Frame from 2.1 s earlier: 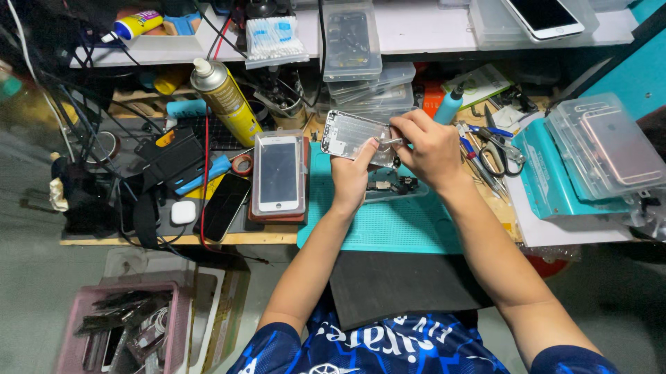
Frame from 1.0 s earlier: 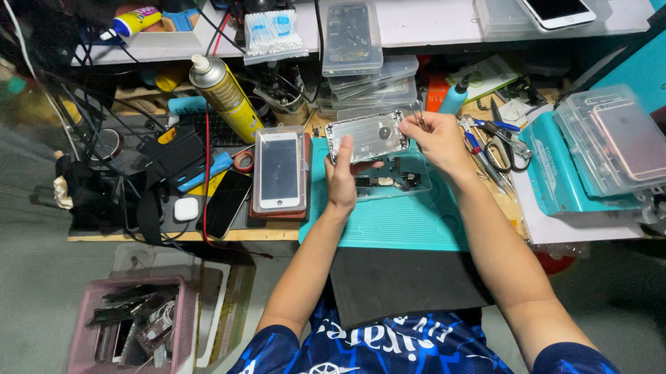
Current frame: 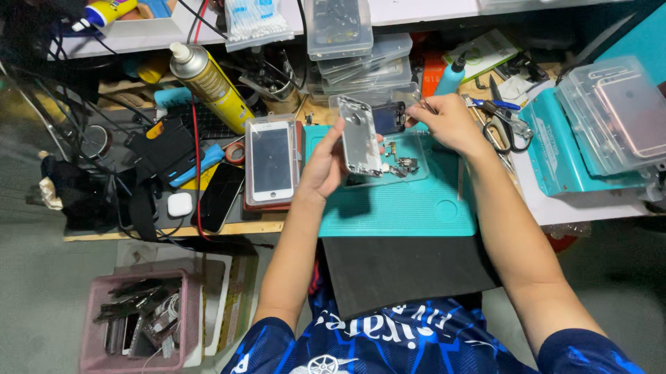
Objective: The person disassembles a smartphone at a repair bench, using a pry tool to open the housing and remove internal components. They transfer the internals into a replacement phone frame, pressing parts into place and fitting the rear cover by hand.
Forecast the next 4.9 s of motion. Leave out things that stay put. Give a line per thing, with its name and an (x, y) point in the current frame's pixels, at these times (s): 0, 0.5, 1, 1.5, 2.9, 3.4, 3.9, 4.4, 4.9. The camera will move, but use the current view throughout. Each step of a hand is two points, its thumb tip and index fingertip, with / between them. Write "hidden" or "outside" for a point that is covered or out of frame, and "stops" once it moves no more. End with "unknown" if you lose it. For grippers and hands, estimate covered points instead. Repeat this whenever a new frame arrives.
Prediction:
silver phone rear housing: (360, 135) (332, 128) (327, 130) (324, 132) (331, 133) (355, 147) (359, 149) (358, 146) (355, 146)
curved metal tweezers: (425, 104) (393, 136) (373, 137) (393, 120) (412, 114) (404, 113) (388, 122) (365, 154) (363, 159)
small black flex cable: hidden hidden hidden hidden hidden (386, 130) (368, 137) hidden hidden
left hand: (338, 120)/(367, 123) (306, 117)/(338, 115) (302, 117)/(334, 115) (297, 122)/(326, 119) (308, 122)/(336, 122) (352, 147)/(363, 134) (357, 154)/(360, 133) (345, 137)/(363, 147) (345, 141)/(359, 147)
right hand: (411, 111)/(409, 119) (385, 152)/(400, 145) (371, 152)/(384, 147) (380, 139)/(382, 139) (395, 132)/(402, 132) (384, 129)/(389, 129) (370, 131)/(375, 131) (370, 155)/(361, 146) (365, 165)/(355, 146)

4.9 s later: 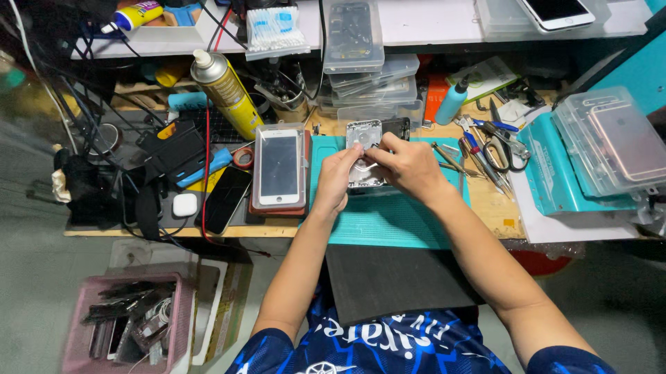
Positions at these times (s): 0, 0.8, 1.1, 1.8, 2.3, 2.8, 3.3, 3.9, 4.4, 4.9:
silver phone rear housing: (365, 153) (375, 143) (379, 142) (397, 141) (407, 168) (398, 167) (393, 174) (388, 172) (387, 168) (385, 158)
curved metal tweezers: (373, 165) (412, 135) (416, 133) (416, 125) (413, 145) (402, 147) (393, 154) (390, 155) (393, 151) (402, 150)
small black flex cable: hidden (386, 137) (391, 136) (401, 129) (392, 166) (383, 165) (377, 170) (374, 172) (373, 170) (379, 167)
left hand: (356, 149)/(368, 155) (377, 142)/(384, 147) (380, 139)/(389, 141) (365, 147)/(384, 130) (381, 151)/(392, 142) (378, 155)/(388, 147) (376, 156)/(380, 157) (373, 156)/(373, 151) (371, 151)/(369, 147) (369, 142)/(369, 142)
right hand: (375, 171)/(367, 152) (400, 144)/(400, 134) (406, 139)/(404, 134) (404, 135)/(406, 137) (407, 157)/(404, 153) (400, 153)/(398, 147) (395, 160)/(390, 153) (393, 162)/(390, 154) (394, 158)/(387, 148) (400, 157)/(401, 150)

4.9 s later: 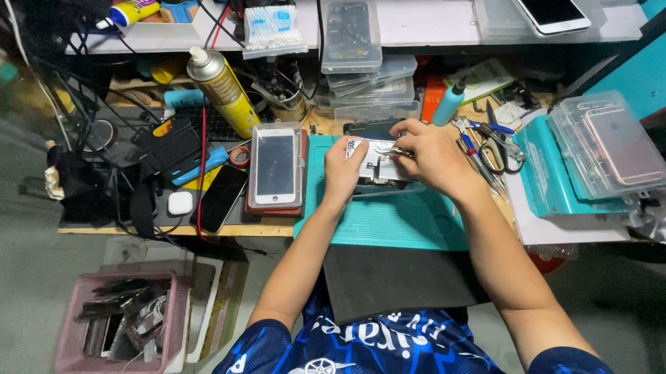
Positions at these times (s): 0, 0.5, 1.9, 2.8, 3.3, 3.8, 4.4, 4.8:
silver phone rear housing: (382, 160) (387, 161) (417, 152) (398, 156) (392, 152) (385, 153) stops
curved metal tweezers: (399, 152) (398, 137) (432, 133) (409, 140) (402, 136) (393, 139) stops
small black flex cable: (376, 168) (381, 175) (415, 165) (401, 168) (395, 165) (389, 168) (390, 169) hidden
left hand: (365, 143)/(366, 144) (373, 143)/(372, 143) (405, 132)/(403, 132) (390, 136)/(389, 136) (380, 134)/(380, 133) (375, 136)/(373, 136) (375, 136)/(376, 135) (377, 138)/(379, 137)
right hand: (397, 159)/(398, 152) (399, 147)/(396, 128) (433, 139)/(437, 129) (413, 147)/(416, 138) (407, 148)/(404, 129) (397, 147)/(396, 139) (399, 148)/(399, 142) (398, 148)/(398, 144)

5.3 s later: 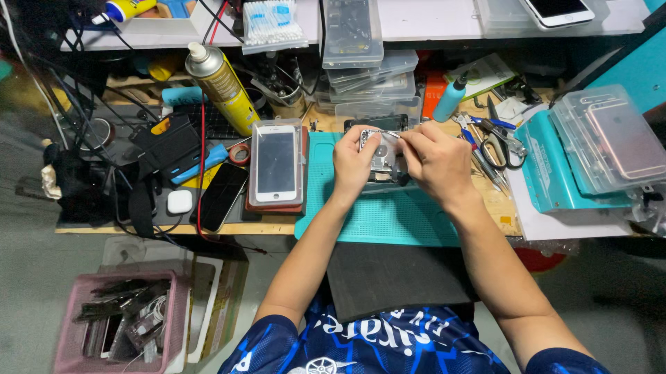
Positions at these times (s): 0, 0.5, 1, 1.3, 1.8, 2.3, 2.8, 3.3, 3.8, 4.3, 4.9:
silver phone rear housing: (388, 152) (385, 153) (382, 151) (381, 152) (381, 154) (391, 163) (391, 160) (390, 161) stops
curved metal tweezers: (395, 135) (392, 137) (392, 137) (410, 129) (402, 159) (400, 149) (398, 146) (393, 145) (388, 147) (395, 143) (396, 147)
left hand: (378, 135)/(379, 133) (375, 136)/(376, 135) (371, 136)/(371, 134) (365, 134)/(366, 136) (364, 138)/(366, 139) (371, 141)/(382, 144) (361, 136)/(382, 140) (363, 138)/(383, 141) (379, 149)/(382, 145) stops
right hand: (402, 141)/(402, 136) (397, 143)/(398, 138) (397, 142)/(397, 137) (407, 132)/(409, 123) (402, 167)/(402, 154) (400, 153)/(397, 144) (400, 149)/(397, 141) (395, 151)/(393, 143) (390, 154)/(393, 145) (389, 149)/(393, 138) (398, 154)/(398, 143)

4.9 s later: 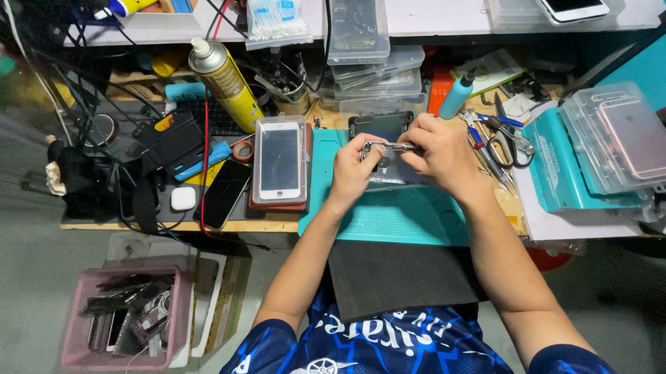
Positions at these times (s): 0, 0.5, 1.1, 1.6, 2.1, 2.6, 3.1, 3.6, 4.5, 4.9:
silver phone rear housing: (395, 165) (398, 167) (371, 118) (354, 129) (365, 133) (374, 128) (384, 112) (382, 112) (383, 114) (392, 111)
curved metal tweezers: (403, 146) (407, 144) (417, 132) (384, 134) (395, 132) (404, 128) (397, 138) (401, 132) (402, 130) (417, 134)
small black flex cable: hidden hidden (347, 140) (338, 160) hidden hidden hidden hidden hidden hidden
left hand: (382, 147)/(386, 144) (386, 149)/(386, 147) (333, 127)/(335, 123) (320, 140)/(323, 138) (338, 146)/(339, 146) (350, 144)/(354, 148) (360, 141)/(363, 144) (364, 142)/(366, 146) (367, 146)/(367, 142) (377, 141)/(378, 138)
right hand: (405, 153)/(405, 142) (406, 151)/(408, 143) (389, 134)/(389, 139) (364, 133)/(366, 153) (376, 128)/(384, 150) (384, 124)/(391, 143) (364, 150)/(373, 128) (371, 148)/(376, 135) (376, 149)/(379, 135) (387, 147)/(397, 135)

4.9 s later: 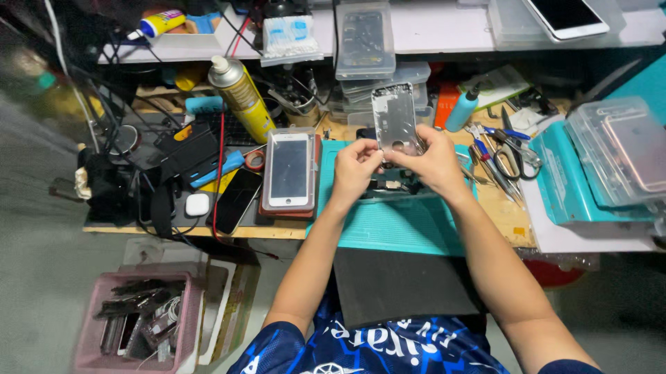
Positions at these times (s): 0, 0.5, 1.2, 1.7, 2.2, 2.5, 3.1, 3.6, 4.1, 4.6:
silver phone rear housing: (395, 123) (382, 113) (414, 121) (389, 118) (346, 123) (347, 123) (355, 124) (356, 128) (352, 127) (346, 130)
curved metal tweezers: (418, 143) (443, 154) hidden hidden hidden hidden hidden hidden hidden hidden
slim metal screwdriver: (460, 167) (460, 167) (460, 167) (474, 129) (409, 166) (401, 167) (413, 172) (404, 161) stops
left hand: (381, 151)/(383, 148) (373, 140)/(375, 135) (401, 146)/(404, 142) (376, 143)/(379, 136) (338, 150)/(343, 145) (340, 150)/(343, 144) (347, 149)/(352, 143) (347, 154)/(347, 145) (346, 153)/(343, 144) (341, 155)/(338, 145)
right hand: (390, 156)/(400, 145) (443, 157)/(444, 150) (484, 156)/(483, 153) (468, 140)/(476, 140) (413, 165)/(412, 159) (409, 170)/(408, 162) (419, 175)/(400, 168) (402, 165)/(402, 159) (398, 166)/(397, 161) (400, 161)/(400, 154)

